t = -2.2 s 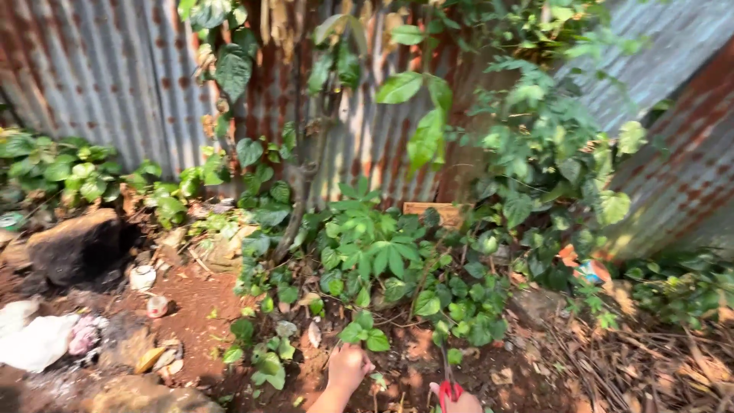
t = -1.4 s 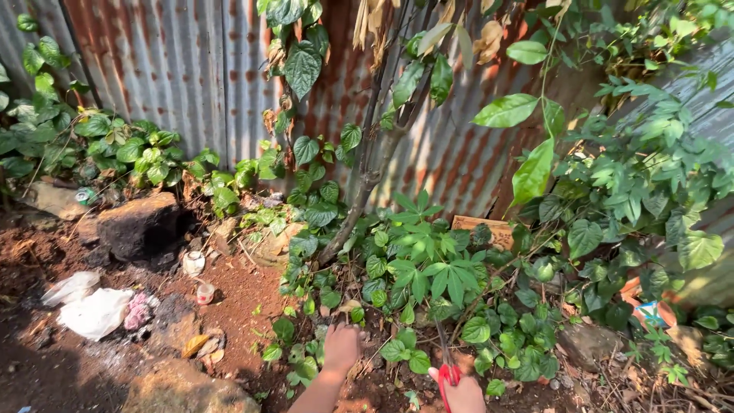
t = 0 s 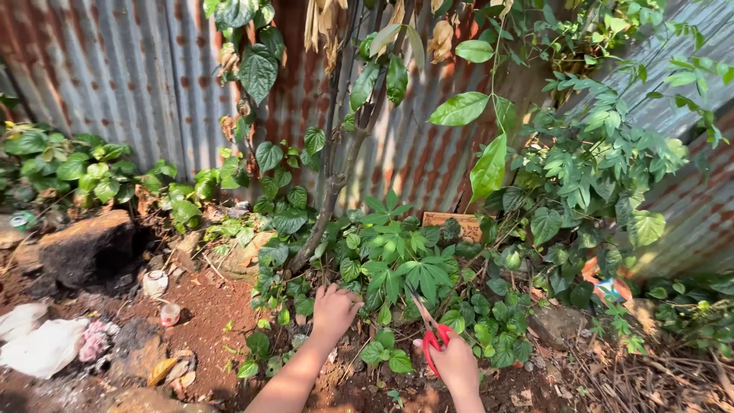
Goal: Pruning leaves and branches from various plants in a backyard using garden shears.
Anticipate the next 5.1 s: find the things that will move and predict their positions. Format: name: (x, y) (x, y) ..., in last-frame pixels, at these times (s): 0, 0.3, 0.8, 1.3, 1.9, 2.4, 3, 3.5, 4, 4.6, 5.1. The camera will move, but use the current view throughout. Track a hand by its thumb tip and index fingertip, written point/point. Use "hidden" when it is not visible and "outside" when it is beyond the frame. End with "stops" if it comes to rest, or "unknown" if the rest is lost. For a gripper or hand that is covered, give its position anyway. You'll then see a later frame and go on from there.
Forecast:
red-handled scissors: (431, 327) (438, 335) (422, 267) (394, 190) (385, 133) (389, 112) (391, 44) (381, 38) (382, 31) (372, 32) (364, 25)
left hand: (360, 305)/(357, 302) (361, 311)/(357, 310) (345, 249)/(339, 249) (328, 176)/(323, 179) (325, 111)/(320, 113) (330, 99)/(325, 103) (328, 35)/(324, 33) (331, 20)/(322, 16) (336, 21)/(328, 28) (332, 47)/(291, 1) (324, 53)/(283, 8)
right hand: (416, 340)/(440, 333) (421, 348)/(444, 340) (411, 285)/(435, 270) (385, 204)/(399, 196) (374, 151)/(403, 147) (377, 129)/(409, 129) (373, 55)/(412, 86) (362, 51)/(405, 77) (363, 44)/(410, 68) (353, 45)/(395, 67) (348, 40)/(393, 65)

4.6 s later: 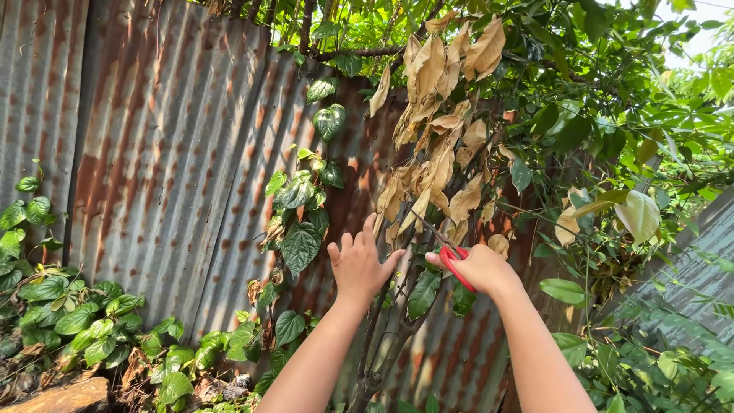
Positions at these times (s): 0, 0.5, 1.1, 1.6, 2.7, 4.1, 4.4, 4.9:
red-handled scissors: (448, 247) (441, 241) (432, 273) (435, 272) (426, 248) (422, 260) (424, 257) (434, 278)
left hand: (402, 254)/(368, 212) (392, 257)/(358, 216) (389, 259)/(359, 222) (372, 261)/(350, 233) (375, 268)/(366, 255) (400, 235)/(393, 242) (394, 237)/(387, 245) (382, 242)/(377, 248)
right hand: (429, 259)/(471, 282) (425, 254)/(469, 280) (415, 287)/(453, 290) (414, 283)/(458, 295) (409, 258)/(446, 273) (407, 272)/(450, 296) (406, 274)/(447, 295) (418, 292)/(464, 313)

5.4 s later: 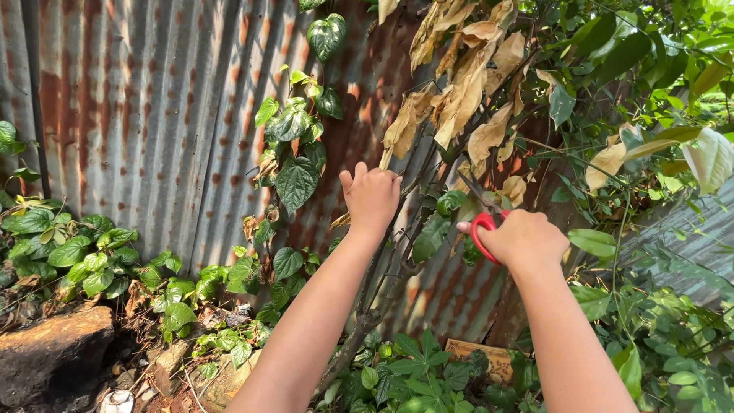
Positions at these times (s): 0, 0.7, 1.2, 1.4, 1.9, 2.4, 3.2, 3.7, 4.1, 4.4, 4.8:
red-handled scissors: (484, 208) (458, 197) (427, 190) (434, 194) (439, 191) (436, 179) (426, 168) (429, 218) (447, 312) (470, 390) outside
dried brown leaf sprig: (399, 134) (396, 136) (395, 141) (402, 142) (408, 137) (404, 145) (393, 151) (382, 189) (400, 262) (421, 339) outside
left hand: (398, 179)/(392, 184) (379, 178)/(370, 183) (382, 169)/(378, 172) (393, 166)/(386, 170) (404, 150)/(395, 159) (389, 156)/(384, 162) (381, 161)/(375, 168) (371, 199)/(365, 205) (382, 263)/(373, 271) (396, 335)/(388, 344) outside
right hand: (455, 227)/(510, 241) (430, 214)/(469, 224) (406, 190)/(445, 230) (416, 196)/(448, 236) (422, 199)/(456, 237) (419, 179)/(446, 221) (407, 170)/(433, 208) (413, 219)/(438, 258) (431, 315)/(453, 350) (456, 396)/outside outside

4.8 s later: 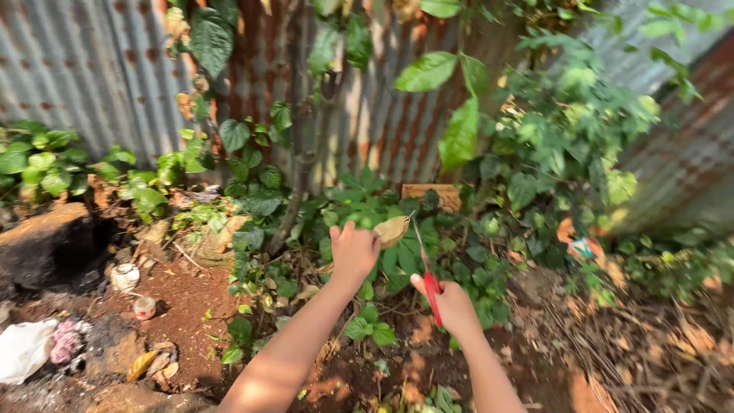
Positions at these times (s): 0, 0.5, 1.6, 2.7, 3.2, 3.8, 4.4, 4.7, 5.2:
red-handled scissors: (428, 273) (514, 392) outside outside outside outside outside outside outside
dried brown leaf sprig: (389, 232) (483, 330) hidden (519, 387) hidden hidden hidden hidden hidden
left hand: (376, 241)/(373, 243) (471, 340)/(467, 338) (498, 399)/(489, 397) (506, 406)/(501, 405) (527, 407)/(524, 403) outside (506, 401)/(510, 402) (499, 392)/(504, 392) (500, 394)/(505, 394)
right hand: (415, 278)/(436, 307) (506, 387)/outside outside outside outside outside outside outside outside

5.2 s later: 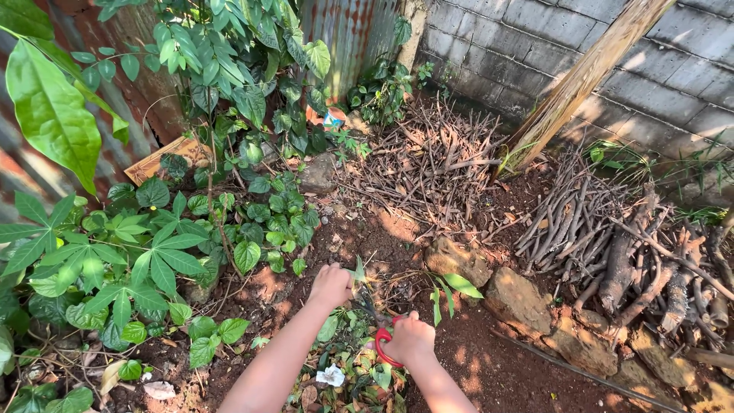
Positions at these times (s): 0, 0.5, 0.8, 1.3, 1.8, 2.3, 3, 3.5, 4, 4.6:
red-handled scissors: (381, 325) (383, 324) (383, 324) (381, 324) (379, 319) (376, 323) (390, 328) (390, 334) (369, 320) (328, 289)
left hand: (344, 292)/(347, 288) (358, 295)/(360, 291) (354, 293)/(354, 290) (343, 290)/(344, 287) (353, 300)/(352, 297) (348, 301)/(347, 299) (346, 304)/(340, 297) (351, 305)/(340, 302) (316, 286)/(315, 275) (223, 232)/(222, 234)
right hand: (363, 347)/(409, 331) (375, 343)/(404, 339) (377, 342)/(403, 338) (369, 350)/(409, 326) (378, 340)/(401, 325) (392, 325)/(395, 325) (378, 342)/(410, 342) (379, 344)/(402, 356) (359, 330)/(385, 335) (318, 298)/(345, 300)

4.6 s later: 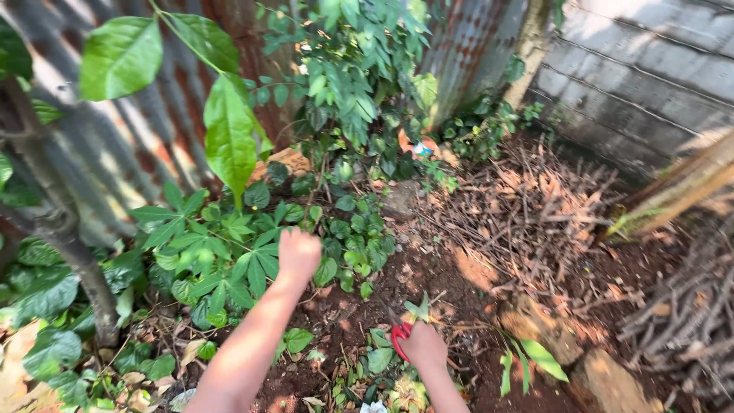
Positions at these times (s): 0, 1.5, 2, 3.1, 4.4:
red-handled scissors: (398, 328) (353, 201) (352, 194) (332, 183) (333, 193)
left hand: (311, 247)/(309, 248) (289, 139)/(292, 143) (287, 178)/(287, 179) (289, 163)/(289, 164) (315, 156)/(315, 155)
right hand: (386, 336)/(413, 345) (347, 214)/(373, 211) (338, 205)/(369, 205) (322, 187)/(350, 178) (333, 199)/(349, 193)

